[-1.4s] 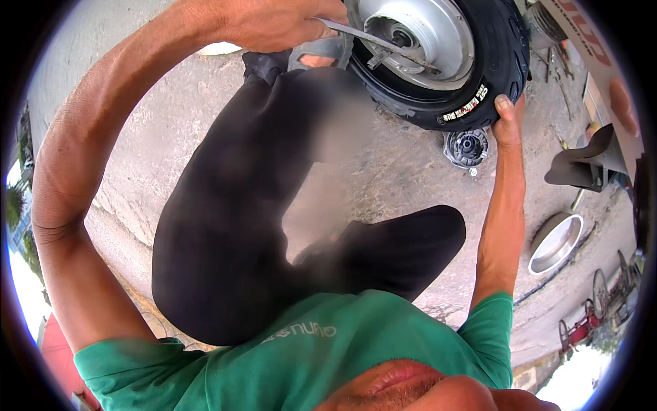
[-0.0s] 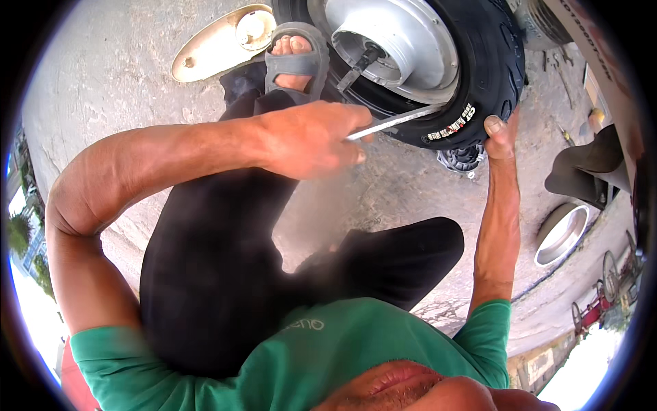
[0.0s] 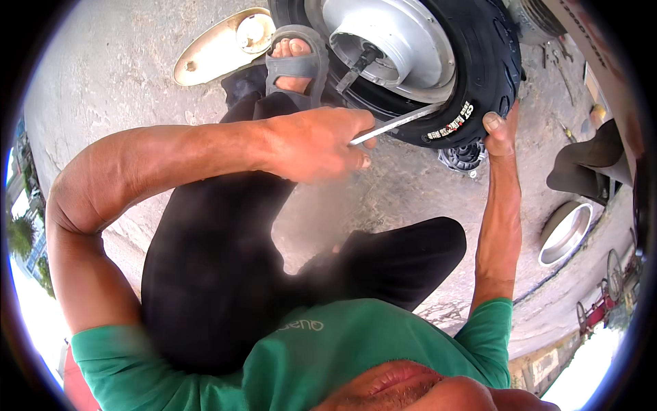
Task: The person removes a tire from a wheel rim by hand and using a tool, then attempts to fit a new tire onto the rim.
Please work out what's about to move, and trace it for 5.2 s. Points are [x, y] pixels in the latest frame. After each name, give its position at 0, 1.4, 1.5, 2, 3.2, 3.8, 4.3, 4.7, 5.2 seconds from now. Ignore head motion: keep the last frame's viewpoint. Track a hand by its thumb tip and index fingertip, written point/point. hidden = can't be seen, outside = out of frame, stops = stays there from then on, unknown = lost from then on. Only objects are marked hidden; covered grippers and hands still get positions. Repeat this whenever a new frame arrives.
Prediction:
metal tire lever: [394, 123] [419, 125] [412, 117] [419, 124] [383, 69] [397, 71] [380, 73] [372, 122] [378, 127]
black tire on silver rim: [402, 53] [400, 45] [395, 43] [399, 46] [395, 46] [413, 52] [393, 42] [390, 42] [387, 40]
left hand: [361, 143]/[364, 136] [432, 164]/[430, 187] [421, 153]/[418, 174] [424, 164]/[422, 190] [310, 51]/[328, 44] [366, 45]/[351, 37] [346, 66]/[330, 56] [345, 155]/[328, 156] [372, 167]/[358, 176]
right hand: [481, 110]/[482, 64] [459, 89]/[477, 46] [454, 85]/[471, 46] [457, 87]/[465, 54] [458, 84]/[470, 50] [459, 90]/[474, 56] [458, 92]/[471, 59] [456, 88]/[466, 52] [455, 85]/[471, 44]

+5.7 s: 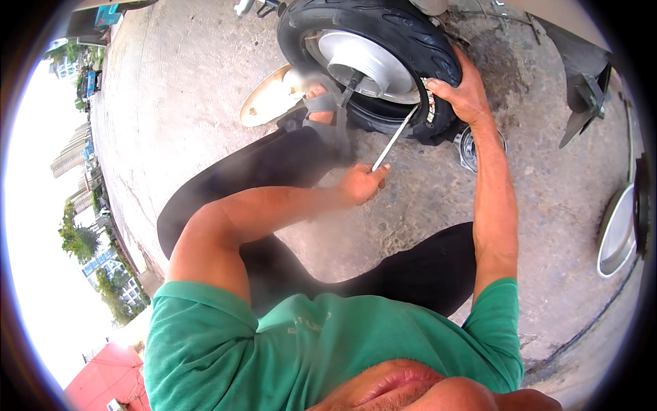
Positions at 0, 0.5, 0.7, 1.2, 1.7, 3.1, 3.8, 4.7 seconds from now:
metal tire lever: [393, 141] [400, 149] [408, 146] [406, 140] [408, 141] [420, 159] [404, 142] [393, 164]
left hand: [390, 167]/[380, 187] [403, 170]/[400, 194] [413, 169]/[412, 187] [411, 162]/[409, 181] [421, 167]/[420, 185] [431, 179]/[434, 200] [412, 171]/[414, 190] [393, 216]/[374, 230]
right hand: [429, 82]/[437, 42] [426, 81]/[434, 45] [426, 80]/[436, 48] [412, 98]/[442, 56] [416, 91]/[432, 58] [417, 91]/[432, 57] stops

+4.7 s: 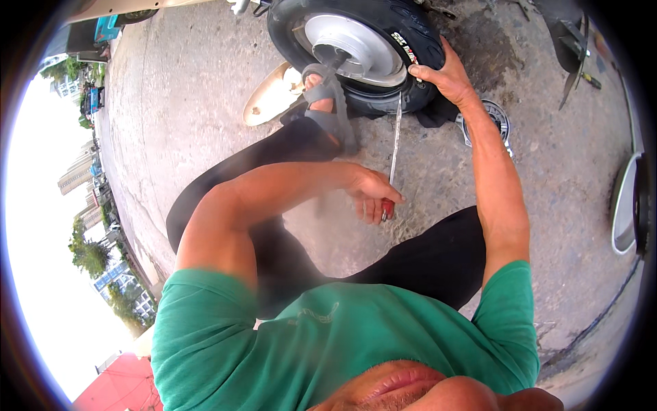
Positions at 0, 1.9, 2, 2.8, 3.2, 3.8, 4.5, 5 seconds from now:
metal tire lever: [395, 149] [363, 64] [360, 63] [366, 123] [380, 130] [389, 129] [386, 134] [396, 128]
black tire on silver rim: [356, 49] [373, 51] [372, 51] [352, 48] stops
left hand: [400, 202]/[382, 218] [339, 52]/[343, 49] [339, 50]/[342, 49] [360, 156]/[352, 153] [392, 155]/[384, 154] [411, 155]/[403, 155] [402, 156]/[399, 159] [420, 151]/[415, 152]

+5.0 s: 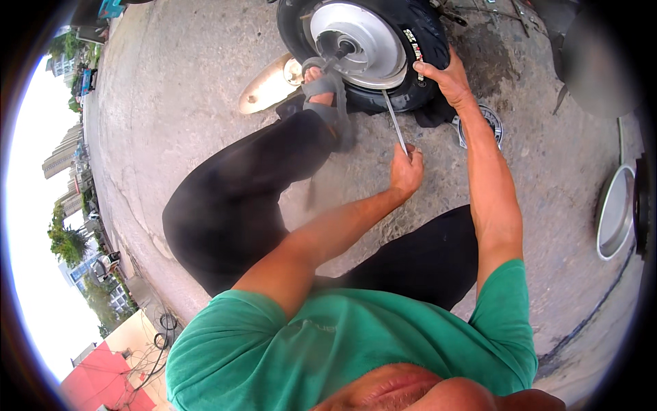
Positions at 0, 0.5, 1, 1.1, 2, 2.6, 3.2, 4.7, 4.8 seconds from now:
metal tire lever: [396, 125] [391, 127] [379, 120] [380, 120] [376, 119] [400, 130] [381, 133] [336, 59] [339, 60]
left hand: [418, 149]/[412, 150] [411, 152]/[403, 153] [384, 152]/[367, 143] [386, 152]/[368, 143] [367, 151]/[357, 145] [420, 160]/[411, 163] [394, 170]/[384, 174] [302, 81]/[300, 71] [306, 81]/[305, 72]

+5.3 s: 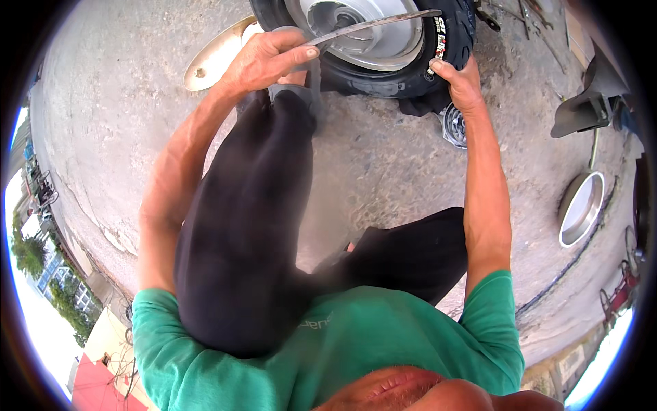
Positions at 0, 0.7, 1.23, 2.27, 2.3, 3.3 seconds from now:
black tire on silver rim: [368, 33] [368, 32] [369, 34] [365, 29] [365, 30] [359, 21]
left hand: [310, 53]/[305, 57] [308, 40]/[290, 49] [315, 37]/[299, 41] [312, 30]/[298, 40] [312, 31]/[297, 40] [319, 48]/[309, 47]

